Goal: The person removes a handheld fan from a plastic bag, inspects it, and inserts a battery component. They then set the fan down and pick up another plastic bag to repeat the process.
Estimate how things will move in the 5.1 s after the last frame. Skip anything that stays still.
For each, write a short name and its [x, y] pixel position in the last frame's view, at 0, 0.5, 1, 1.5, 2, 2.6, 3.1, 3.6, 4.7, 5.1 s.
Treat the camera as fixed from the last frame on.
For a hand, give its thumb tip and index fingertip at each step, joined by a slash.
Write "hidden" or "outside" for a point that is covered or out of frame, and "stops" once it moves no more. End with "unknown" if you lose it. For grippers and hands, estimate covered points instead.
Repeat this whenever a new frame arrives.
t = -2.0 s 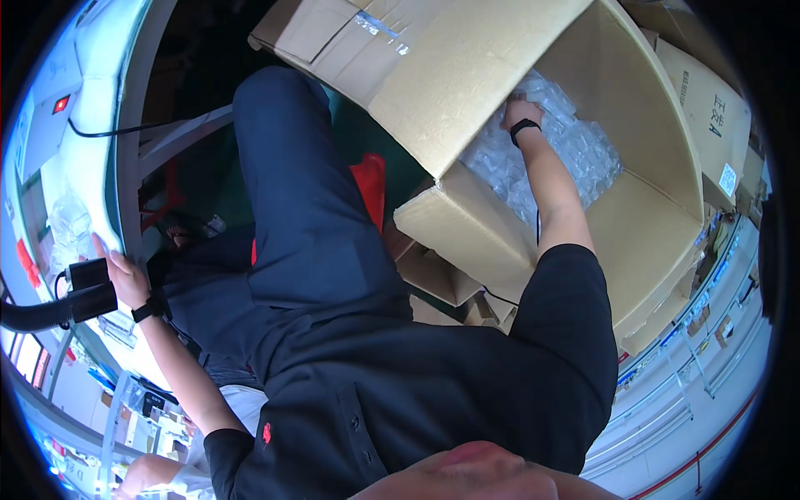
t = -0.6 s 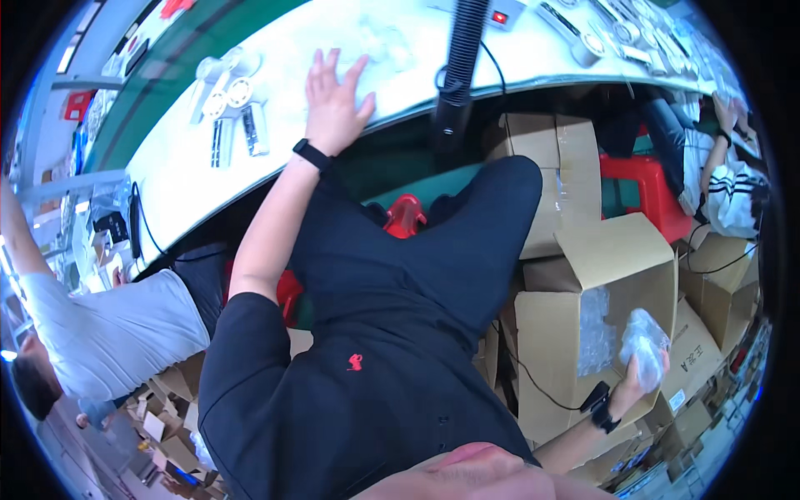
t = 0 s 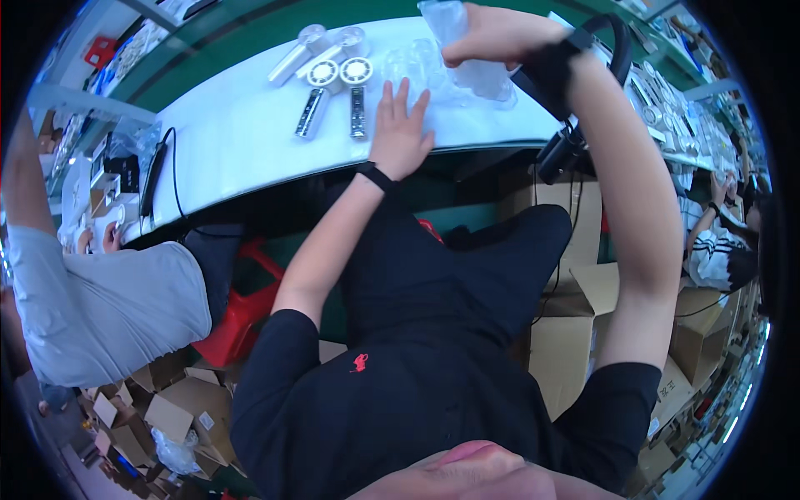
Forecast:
bunch of bagged clear plastic parts: [465, 50] [472, 63] [478, 73] stops
clear plastic bag: hidden hidden hidden [407, 71] [451, 136] [448, 144] [437, 171] [532, 288] [589, 252] [593, 237]
clear plastic handle cover: hidden hidden hidden hidden [449, 126] [446, 136] [394, 118] [477, 164] [523, 196] [493, 223]
left hand: [430, 133]/[430, 97] [434, 110]/[434, 77] [415, 92]/[403, 63] [410, 89]/[376, 54] [470, 150]/[467, 134] [483, 162]/[470, 135] [435, 129]/[422, 109] [495, 197]/[496, 181] [532, 211]/[527, 202] [495, 236]/[494, 228]
right hand: [450, 60]/[465, 34] [449, 43]/[466, 19] [434, 159]/[436, 141] [451, 178]/[454, 160] [447, 180]/[445, 170] [461, 188]/[453, 189] [484, 218]/[470, 214] [586, 251]/[583, 260] [639, 238]/[631, 229] [618, 133]/[639, 141]

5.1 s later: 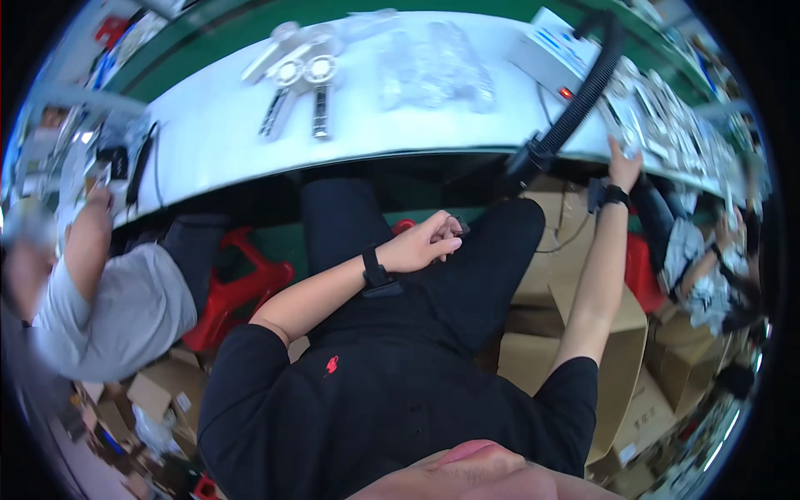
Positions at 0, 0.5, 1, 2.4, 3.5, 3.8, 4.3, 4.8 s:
clear plastic bag: [572, 247] [580, 232] [556, 289] [500, 285] [473, 284] [480, 295] [474, 282] hidden
clear plastic handle cover: [455, 229] [407, 202] [460, 223] [434, 261] hidden hidden hidden hidden
white handheld fan: [628, 135] [621, 202] [536, 258] [466, 270] [447, 322] [443, 322] [440, 320] [439, 328]
left hand: [456, 243]/[457, 234] [408, 196]/[418, 185] [463, 234]/[470, 212] [444, 280]/[464, 257] [441, 325]/[423, 320] [439, 329]/[426, 311] [424, 335]/[415, 330] [432, 340]/[419, 318]
right hand: [610, 135]/[634, 144] [617, 216]/[618, 210] [529, 271]/[557, 255] [468, 285]/[490, 242] [464, 288]/[449, 298] [471, 294]/[454, 297] [468, 283]/[447, 294] [465, 292]/[449, 304]

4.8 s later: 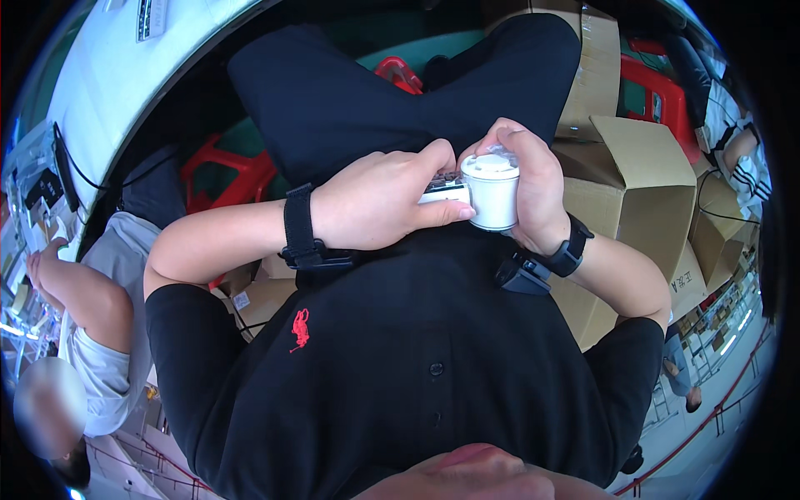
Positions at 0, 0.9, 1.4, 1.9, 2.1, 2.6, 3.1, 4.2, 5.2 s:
clear plastic bag: hidden hidden hidden [482, 130] [487, 141] [479, 128] [407, 74] [446, 124] [490, 143]
white handheld fan: [475, 190] [464, 187] [464, 198] [417, 166] [245, 82] [87, 88] [390, 133] [377, 146] [77, 98]
left hand: [469, 214]/[441, 178] [446, 176]/[443, 175] [450, 216]/[435, 189] [413, 177]/[418, 165] [249, 93]/[274, 73] [85, 85]/[98, 79] [382, 167]/[377, 139] [369, 155]/[374, 155] unknown
right hand: [503, 132]/[482, 152] [497, 117]/[468, 139] [485, 138]/[471, 152] [476, 88]/[469, 105] [502, 87]/[495, 96] [491, 71]/[485, 77] [413, 37]/[380, 60] [449, 62]/[429, 80] [473, 134]/[474, 132]

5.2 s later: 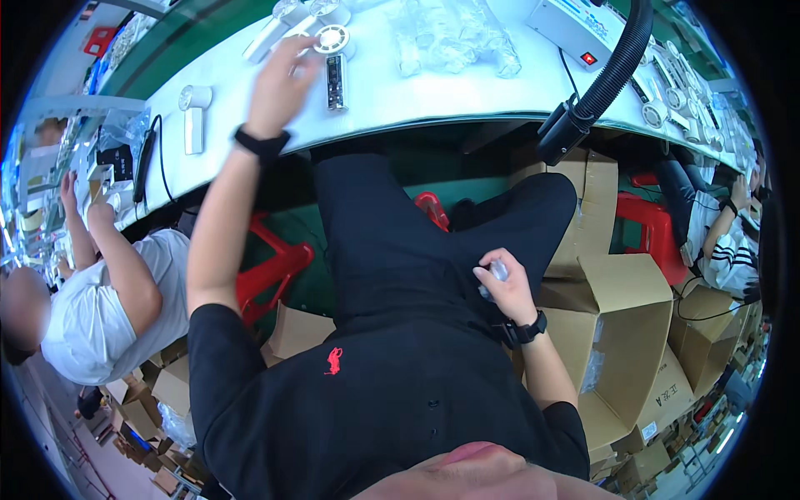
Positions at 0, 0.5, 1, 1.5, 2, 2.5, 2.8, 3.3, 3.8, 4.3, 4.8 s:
clear plastic bag: [492, 276] [494, 281] [496, 248] [462, 282] hidden hidden hidden hidden hidden hidden hidden
clear plastic bag: [402, 31] [394, 26] [463, 197] [458, 262] [507, 272] [469, 316] [480, 315] [497, 299] [558, 161] [613, 170] [632, 179]
clear plastic handle cover: hidden hidden [451, 204] [450, 246] [449, 274] [422, 230] [519, 209] [507, 202] [508, 190] [549, 204] [563, 217]
black flexible air hose with nozzle: [570, 125] [570, 125] [570, 125] [570, 125] [570, 125] [570, 125] [570, 125] [570, 125] [570, 125] [612, 147] [626, 157]
left hand: [319, 62]/[319, 39] [400, 44]/[365, 20] [462, 224]/[478, 166] [451, 266]/[449, 250] [463, 283]/[453, 281] [430, 252]/[434, 230] [534, 209]/[533, 189] [523, 204]/[522, 188] [525, 201]/[525, 180] [560, 219]/[562, 200] [573, 232]/[576, 215]
right hand: [481, 268]/[482, 267] [485, 268]/[487, 263] [484, 222]/[485, 188] [457, 267]/[464, 261] [563, 242]/[551, 252] [452, 318]/[463, 309] [460, 314]/[470, 316] [478, 294]/[487, 305] [540, 161]/[573, 137] [590, 154]/[605, 142] [610, 159]/[621, 146]

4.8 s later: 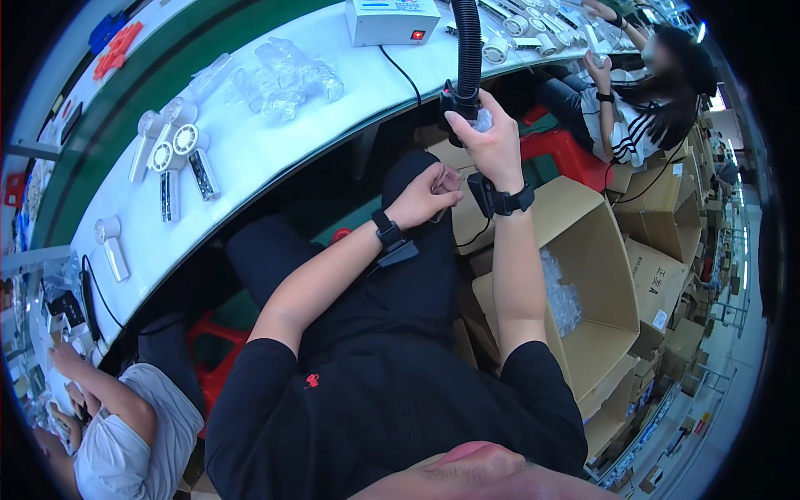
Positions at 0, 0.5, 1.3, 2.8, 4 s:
clear plastic bag: [482, 120] [489, 122] [496, 127] [531, 239] [434, 281]
clear plastic handle cover: [445, 190] [456, 182] [456, 191] [415, 251] [315, 241]
white handheld fan: hidden hidden hidden [506, 227] [406, 254]
left hand: [461, 198]/[458, 181] [472, 190]/[468, 173] [470, 199]/[465, 182] [417, 260]/[423, 231] [318, 262]/[297, 209]
right hand: [450, 116]/[459, 98] [463, 116]/[474, 97] [471, 116]/[478, 101] [529, 224]/[524, 213] [426, 244]/[406, 246]

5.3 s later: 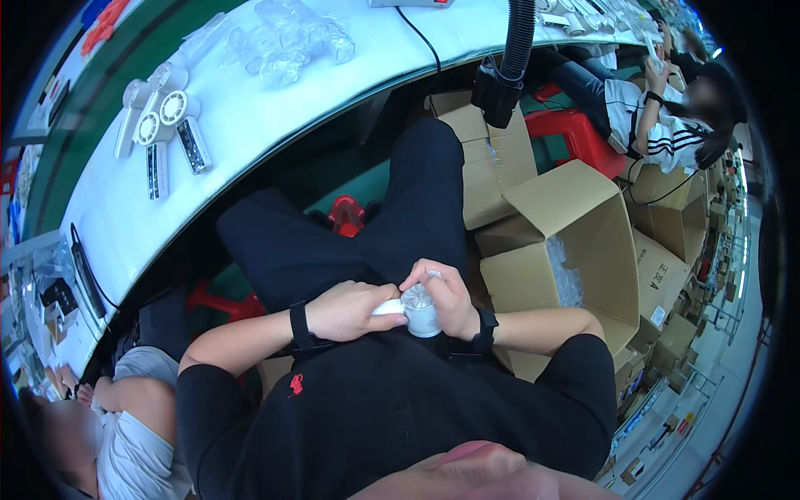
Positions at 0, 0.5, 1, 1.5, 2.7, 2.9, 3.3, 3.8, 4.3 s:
clear plastic bag: [432, 275] [434, 262] [434, 251] [435, 240] [447, 195] [441, 197] [423, 232] [422, 245] [421, 259]
white handheld fan: [411, 310] [394, 324] [412, 308] [400, 277] [390, 229] [403, 244] [405, 261] [402, 290] [399, 294]
left hand: [401, 321]/[390, 309] [392, 315]/[386, 330] [411, 317]/[393, 317] [398, 290]/[397, 290] [380, 235]/[393, 225] [403, 263]/[390, 247] [406, 280]/[390, 263] [399, 307]/[377, 292] [390, 289]/[382, 293]
right hand: [421, 279]/[406, 291] [412, 278]/[397, 285] [422, 264]/[413, 278] [429, 208]/[423, 225] [436, 205]/[427, 192] [441, 204]/[426, 204] [415, 231]/[399, 241] [406, 258]/[395, 278] [413, 252]/[400, 275]

